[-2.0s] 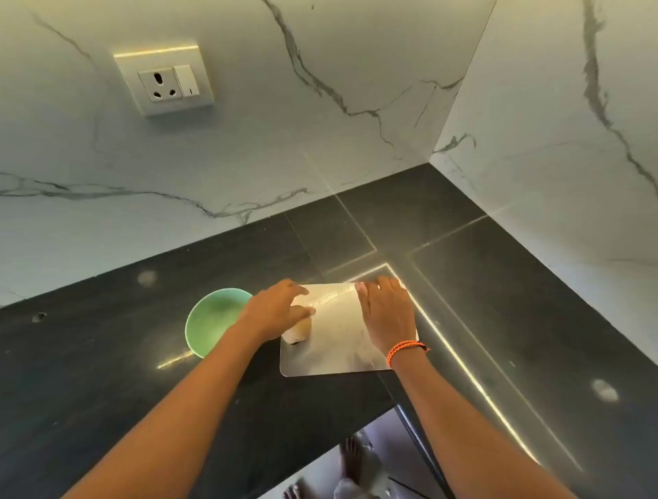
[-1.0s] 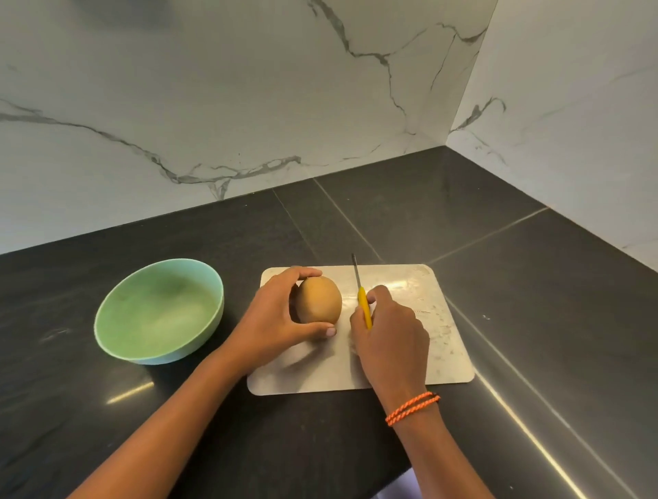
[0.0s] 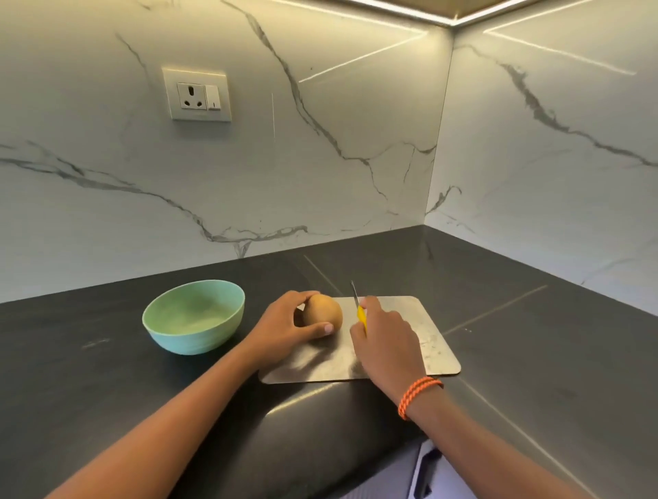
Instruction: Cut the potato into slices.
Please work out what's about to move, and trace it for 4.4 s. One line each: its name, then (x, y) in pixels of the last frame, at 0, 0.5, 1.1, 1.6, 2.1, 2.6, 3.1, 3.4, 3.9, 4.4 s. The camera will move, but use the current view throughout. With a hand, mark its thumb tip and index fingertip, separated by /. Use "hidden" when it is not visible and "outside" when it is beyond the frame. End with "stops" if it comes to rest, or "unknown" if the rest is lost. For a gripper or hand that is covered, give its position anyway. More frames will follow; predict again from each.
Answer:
yellow-handled knife: (360, 310) (348, 320) (343, 334) (343, 323) (338, 341) (340, 319) (337, 322) (336, 332) (330, 332) (333, 317)
right hand: (362, 317)/(363, 298) (345, 326)/(348, 308) (338, 334)/(340, 318) (338, 330)/(342, 306) (332, 340)/(333, 321) (336, 324)/(340, 302) (329, 327)/(337, 301) (329, 336)/(334, 311) (328, 341)/(329, 332) (330, 326)/(336, 299)

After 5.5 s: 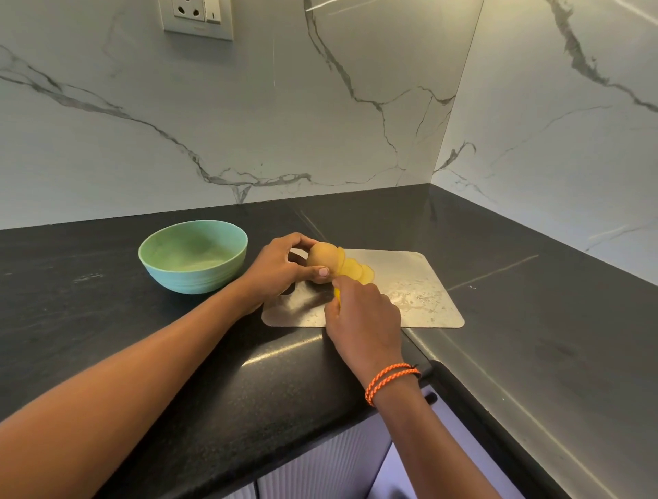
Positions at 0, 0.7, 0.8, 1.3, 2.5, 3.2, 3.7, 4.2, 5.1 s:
yellow-handled knife: (336, 287) (334, 282) (336, 279) (343, 264) (337, 277) (334, 287) (335, 278) (345, 263) (338, 266)
left hand: (329, 271)/(322, 248) (324, 259)/(319, 245) (321, 255)/(318, 238) (326, 259)/(323, 238) (325, 263)/(323, 241) (337, 270)/(325, 242) (332, 251)/(324, 241) (328, 258)/(326, 240) (329, 260)/(326, 241)
right hand: (333, 290)/(333, 277) (336, 291)/(336, 290) (336, 294)/(336, 293) (339, 273)/(344, 247) (333, 280)/(337, 262) (334, 286)/(333, 259) (334, 295)/(331, 293) (343, 268)/(349, 245) (334, 276)/(338, 253)

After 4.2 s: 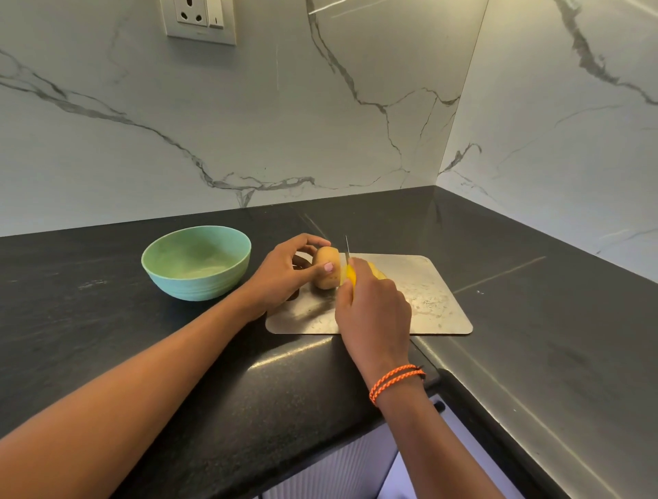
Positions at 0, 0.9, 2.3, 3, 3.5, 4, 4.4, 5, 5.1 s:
yellow-handled knife: (350, 269) (342, 272) (346, 274) (337, 270) (336, 277) (334, 292) (341, 278) (337, 269) (334, 272)
right hand: (347, 274)/(353, 250) (339, 282)/(343, 258) (345, 278)/(351, 255) (336, 280)/(340, 255) (330, 287)/(334, 263) (333, 296)/(332, 282) (341, 284)/(344, 266) (333, 282)/(338, 256) (331, 283)/(335, 258)

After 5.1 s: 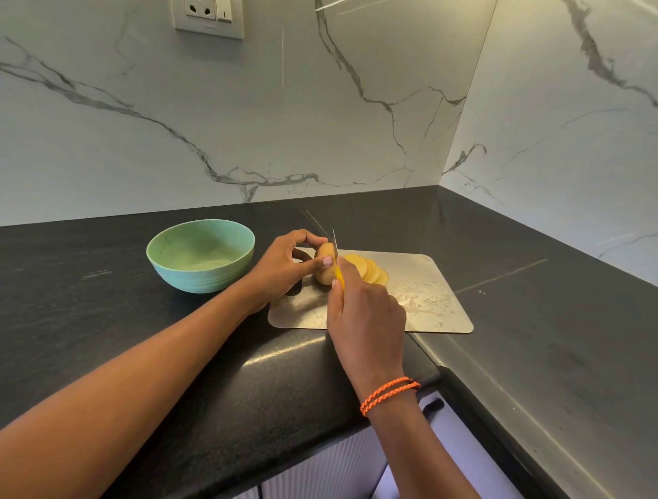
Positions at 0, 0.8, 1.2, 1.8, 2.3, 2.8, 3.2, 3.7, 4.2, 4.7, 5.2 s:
yellow-handled knife: (337, 268) (336, 275) (336, 285) (339, 265) (334, 264) (336, 267) (334, 283) (336, 295) (337, 266) stops
left hand: (331, 256)/(327, 244) (332, 259)/(327, 245) (331, 259)/(327, 247) (330, 255)/(328, 244) (329, 255)/(327, 243) (328, 254)/(327, 244) (328, 255)/(327, 243) (322, 243)/(330, 236) (329, 251)/(330, 238) stops
right hand: (334, 278)/(339, 253) (332, 283)/(335, 258) (332, 289)/(332, 276) (338, 272)/(343, 252) (331, 281)/(337, 255) (334, 281)/(341, 258) (331, 286)/(332, 277) (333, 301)/(334, 285) (334, 268)/(338, 257) (329, 280)/(339, 258) (329, 284)/(336, 263)

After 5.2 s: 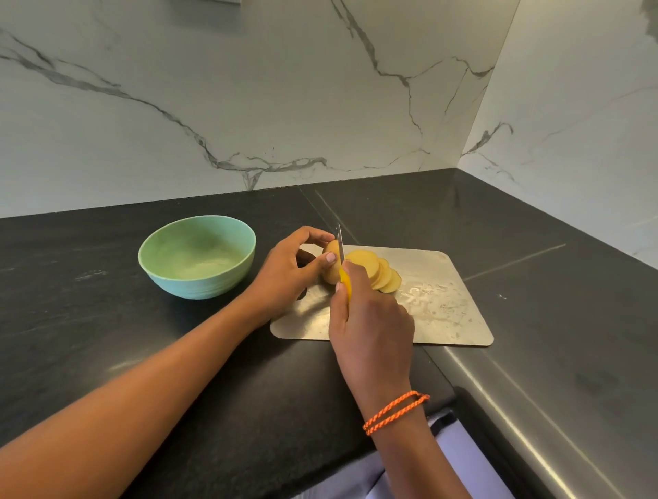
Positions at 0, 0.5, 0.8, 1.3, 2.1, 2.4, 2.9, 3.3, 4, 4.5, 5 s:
yellow-handled knife: (343, 271) (344, 277) (341, 280) (338, 295) (337, 294) (343, 302) (349, 279) (347, 270) (344, 281) (340, 281) (335, 294)
left hand: (333, 253)/(333, 240) (335, 256)/(334, 248) (336, 256)/(333, 247) (334, 255)/(333, 246) (343, 263)/(342, 236) (337, 253)/(328, 228) (338, 257)/(339, 236) (339, 256)/(337, 243) (338, 257)/(339, 245) (335, 256)/(336, 246) (330, 253)/(335, 244)
right hand: (336, 294)/(344, 270) (337, 289)/(343, 268) (336, 290)/(338, 265) (339, 302)/(337, 289) (335, 300)/(336, 283) (340, 303)/(346, 281) (346, 284)/(353, 262) (343, 282)/(351, 258) (338, 293)/(345, 269) (334, 289)/(338, 268) (331, 295)/(333, 276)

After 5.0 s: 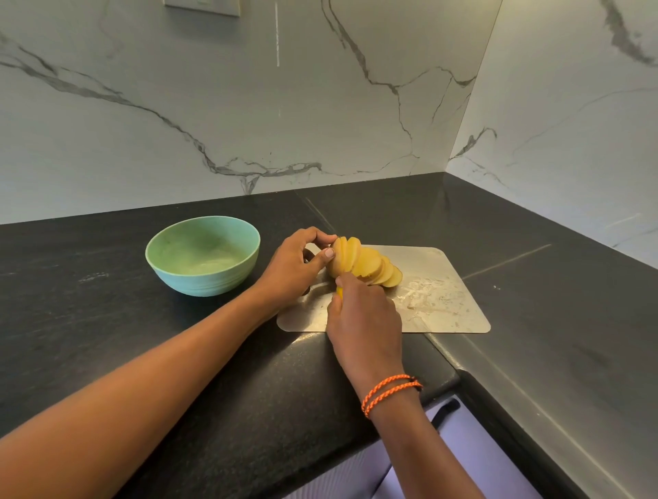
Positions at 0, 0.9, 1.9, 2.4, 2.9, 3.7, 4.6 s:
potato: (334, 257) (329, 256) (329, 255) (321, 258) (326, 260) (331, 265) (324, 257)
yellow-handled knife: (339, 286) (343, 286) (351, 271) (341, 281) (340, 280) (341, 281) (334, 272)
left hand: (331, 250)/(336, 240) (342, 270)/(331, 241) (344, 267)/(334, 231) (331, 254)/(320, 242) (336, 268)/(333, 238) (333, 273)/(338, 243) (324, 264)/(324, 235)
right hand: (336, 287)/(337, 269) (343, 283)/(344, 262) (349, 274)/(354, 257) (341, 281)/(341, 268) (337, 280)/(338, 267) (338, 282)/(341, 268) (329, 281)/(333, 252)

